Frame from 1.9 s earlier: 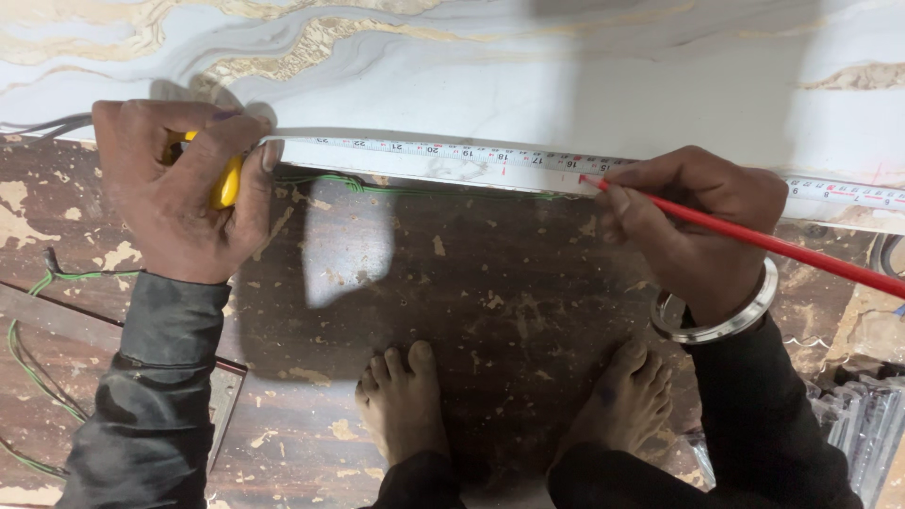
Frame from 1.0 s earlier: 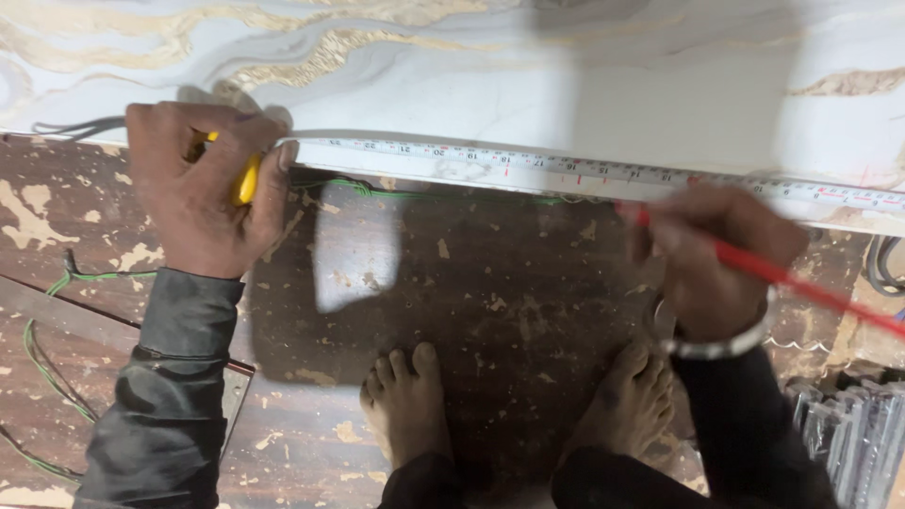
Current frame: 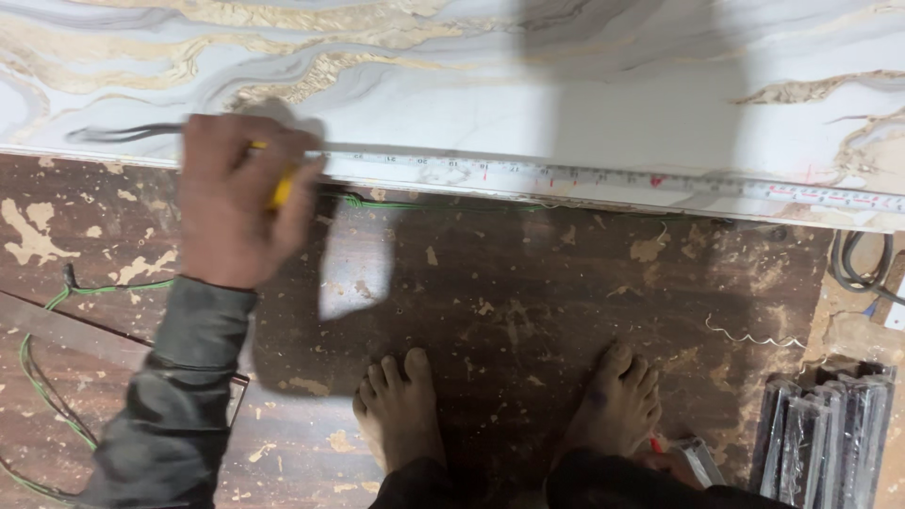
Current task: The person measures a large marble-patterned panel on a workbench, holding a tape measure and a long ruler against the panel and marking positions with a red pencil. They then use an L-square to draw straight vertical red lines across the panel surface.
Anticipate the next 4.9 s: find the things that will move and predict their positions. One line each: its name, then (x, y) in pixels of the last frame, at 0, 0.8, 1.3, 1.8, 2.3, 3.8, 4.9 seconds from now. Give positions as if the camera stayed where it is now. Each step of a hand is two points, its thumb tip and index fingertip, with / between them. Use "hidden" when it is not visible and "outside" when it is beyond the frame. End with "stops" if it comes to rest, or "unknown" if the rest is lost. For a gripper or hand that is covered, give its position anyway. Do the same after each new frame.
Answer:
yellow tape measure: (276, 181) (573, 265) (386, 280) (273, 289) stops
red pencil: (659, 450) (727, 383) (681, 322) (603, 258) (702, 352) (677, 234) (710, 99)
metal L-square: (141, 361) (141, 361) (141, 361) (206, 360) hidden (532, 131) (538, 111)
left hand: (328, 154)/(317, 148) (667, 331)/(629, 216) (368, 264)/(311, 237) (283, 387)/(210, 392) (415, 370)/(411, 350) (464, 202)/(519, 173) (479, 218)/(526, 173)
right hand: (680, 435)/(658, 438) (733, 345)/(692, 341) (665, 284)/(640, 291) (572, 241)/(559, 239) (664, 282)/(631, 269) (582, 202)/(577, 192) (597, 98)/(590, 96)

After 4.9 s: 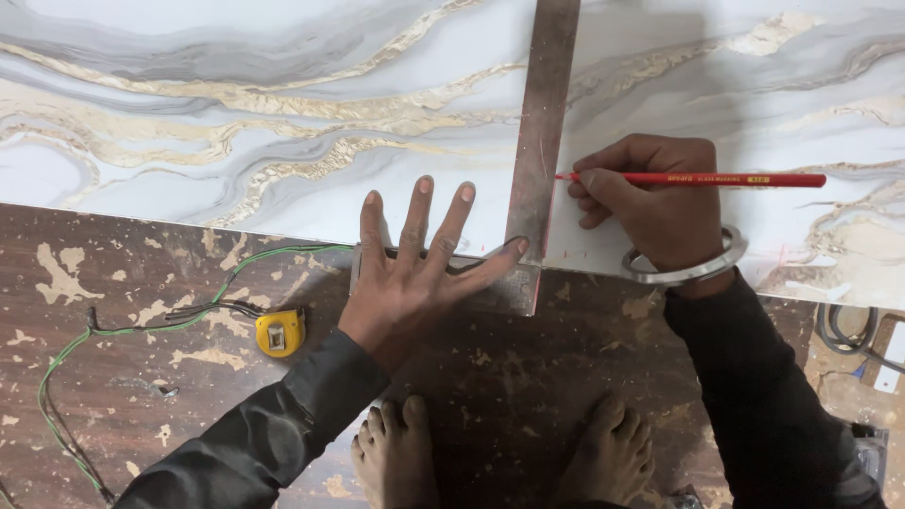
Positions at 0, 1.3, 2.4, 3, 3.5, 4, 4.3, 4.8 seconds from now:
red pencil: (690, 180) (694, 87) (667, 279) (690, 82) (717, 361) (699, 316) (687, 306) (701, 253)
metal L-square: (533, 184) (536, 175) (537, 164) (535, 171) (534, 167) (568, 173) stops
left hand: (478, 273)/(521, 237) (449, 261)/(515, 245) (480, 280)/(518, 243) (478, 277)/(519, 243) (479, 264)/(520, 240) (487, 248)/(552, 243) (498, 255)/(557, 241) (506, 262)/(558, 240)
right hand: (588, 172)/(581, 169) (594, 69)/(585, 72) (574, 258)/(568, 250) (595, 71)/(588, 73) (619, 321)/(611, 312) (615, 278)/(609, 265) (603, 275)/(598, 264) (605, 225)/(601, 226)

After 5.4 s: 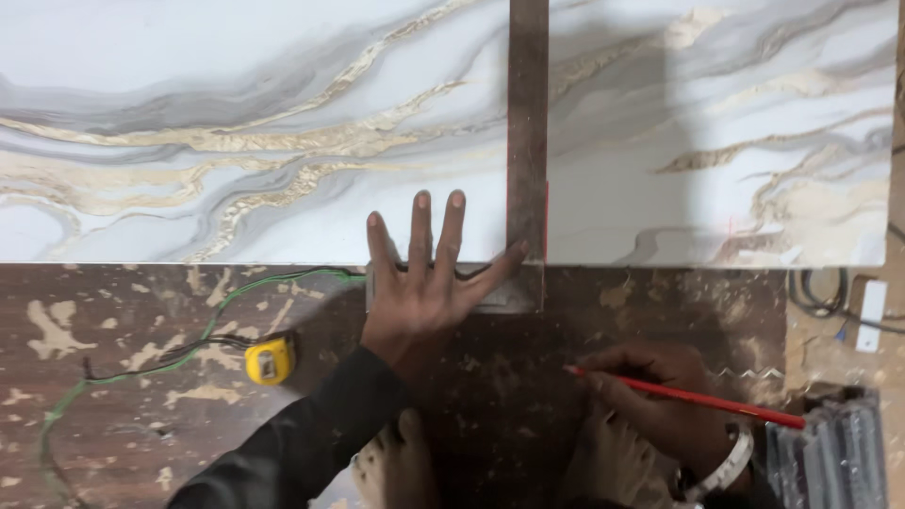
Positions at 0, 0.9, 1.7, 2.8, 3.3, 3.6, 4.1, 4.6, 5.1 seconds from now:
red pencil: (686, 396) (656, 381) (698, 365) (570, 273) (560, 82) outside outside (548, 114) (618, 376)
metal L-square: (527, 177) (439, 171) (424, 173) (423, 174) (418, 156) (407, 130) (421, 153) (421, 158) (428, 167)
left hand: (468, 254)/(520, 237) (337, 260)/(436, 237) (326, 261)/(428, 238) (350, 260)/(436, 237) (336, 267)/(435, 247) (387, 287)/(434, 248) (354, 269)/(434, 251) (343, 265)/(435, 247) (335, 266)/(427, 243)
right hand: (591, 375)/(584, 366) (576, 358)/(571, 338) (607, 321)/(600, 309) (498, 261)/(487, 254) (477, 77)/(472, 78) outside outside (463, 111)/(464, 115) (551, 364)/(542, 349)

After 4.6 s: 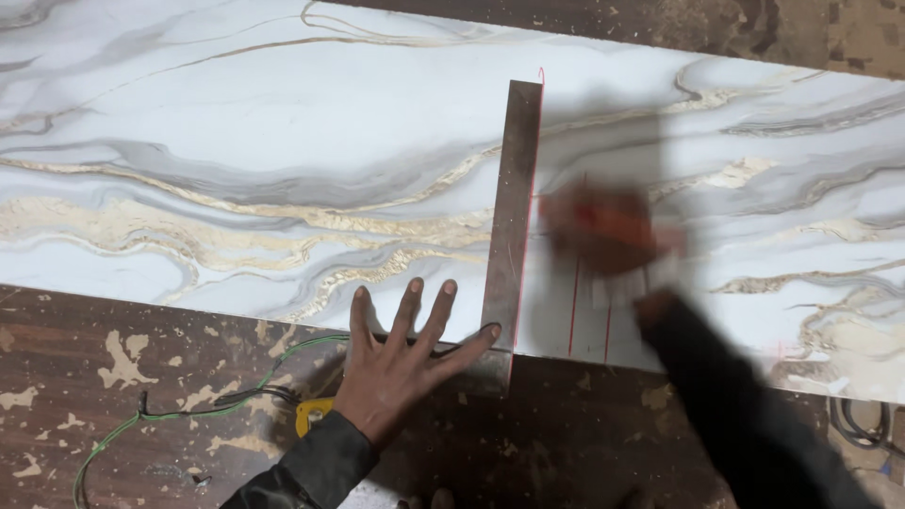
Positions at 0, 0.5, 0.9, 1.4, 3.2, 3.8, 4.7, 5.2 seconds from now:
yellow tape measure: (314, 417) (314, 417) (314, 417) (314, 417) (314, 417) (314, 417) (322, 419) (489, 487)
red pencil: (611, 223) (657, 482) outside (656, 505) hidden hidden outside outside
metal L-square: (508, 254) (503, 255) (422, 317) (291, 447) (211, 428) stops
left hand: (399, 333)/(492, 328) (391, 333)/(484, 323) (366, 418)/(378, 378) outside/(352, 483) (458, 453)/(428, 455) (488, 439)/(485, 423) (332, 425)/(309, 378) (486, 501)/(473, 457)
right hand: (534, 211)/(532, 214) (588, 461)/(579, 442) (597, 483)/(587, 464) (596, 467)/(587, 447) unknown

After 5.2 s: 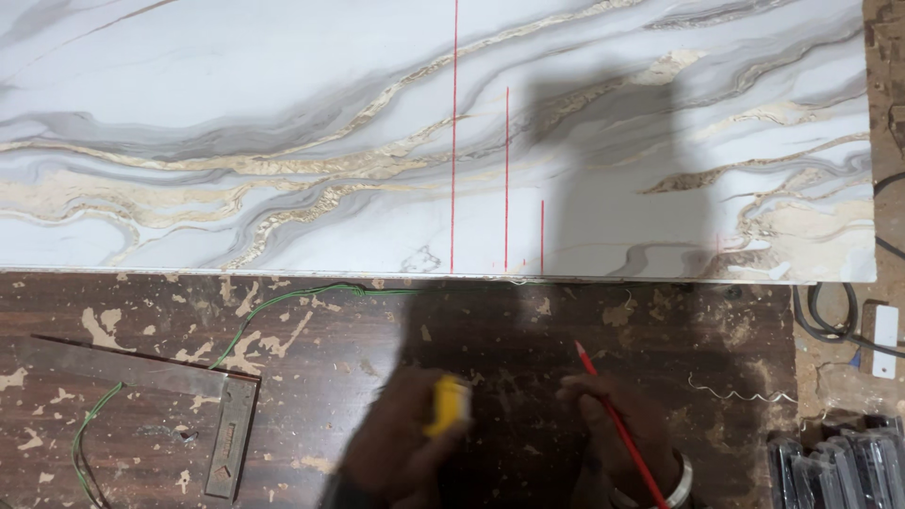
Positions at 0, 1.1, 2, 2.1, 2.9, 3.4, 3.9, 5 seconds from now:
yellow tape measure: (448, 406) (592, 411) (487, 379) stops
red pencil: (622, 428) (662, 428) (719, 384) (697, 387) (573, 391) (642, 359) stops
black drawer slide: hidden hidden hidden hidden hidden hidden (855, 494) (537, 441)
clear plastic wrapper: hidden hidden hidden hidden hidden hidden (817, 488) (544, 426)
left hand: (456, 425)/(443, 388) (585, 435)/(589, 392) (482, 374)/(471, 335) (472, 367)/(457, 331) (518, 401)/(502, 359) (485, 385)/(498, 350) (536, 419)/(555, 390) (536, 404)/(530, 356)
right hand: (587, 401)/(574, 381) (592, 414)/(594, 390) (681, 358)/(684, 342) (654, 350)/(641, 341) (564, 378)/(555, 318) (595, 363)/(650, 321) (812, 429)/(866, 416) (534, 492)/(505, 430)

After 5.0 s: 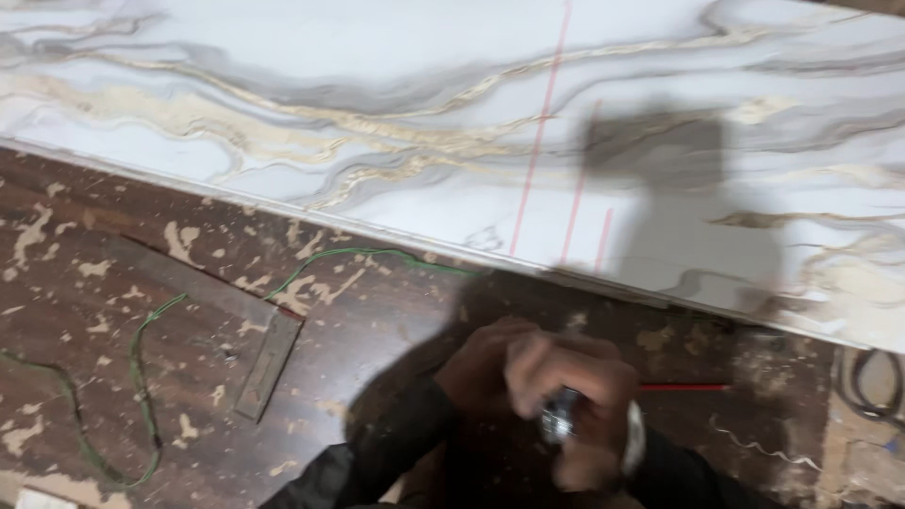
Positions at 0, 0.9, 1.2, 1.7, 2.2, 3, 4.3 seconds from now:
black drawer slide: (560, 416) (517, 353) (517, 335) (543, 326) (626, 342) (676, 357) (554, 283)
black drawer slide: hidden hidden hidden hidden hidden (582, 316) (479, 331)
clear plastic wrapper: (560, 416) (477, 312) (474, 312) (467, 317) (405, 282) (343, 310) (343, 310)
left hand: (551, 402)/(555, 354) (501, 313)/(511, 312) (509, 319)/(511, 307) (483, 322)/(477, 295) (409, 306)/(357, 250) (522, 336)/(528, 311) (471, 258)/(481, 250)
right hand: (551, 455)/(529, 403) (461, 315)/(488, 333) (458, 319)/(480, 318) (563, 352)/(566, 304) (662, 301)/(640, 295) (817, 374)/(751, 315) (561, 302)/(587, 305)

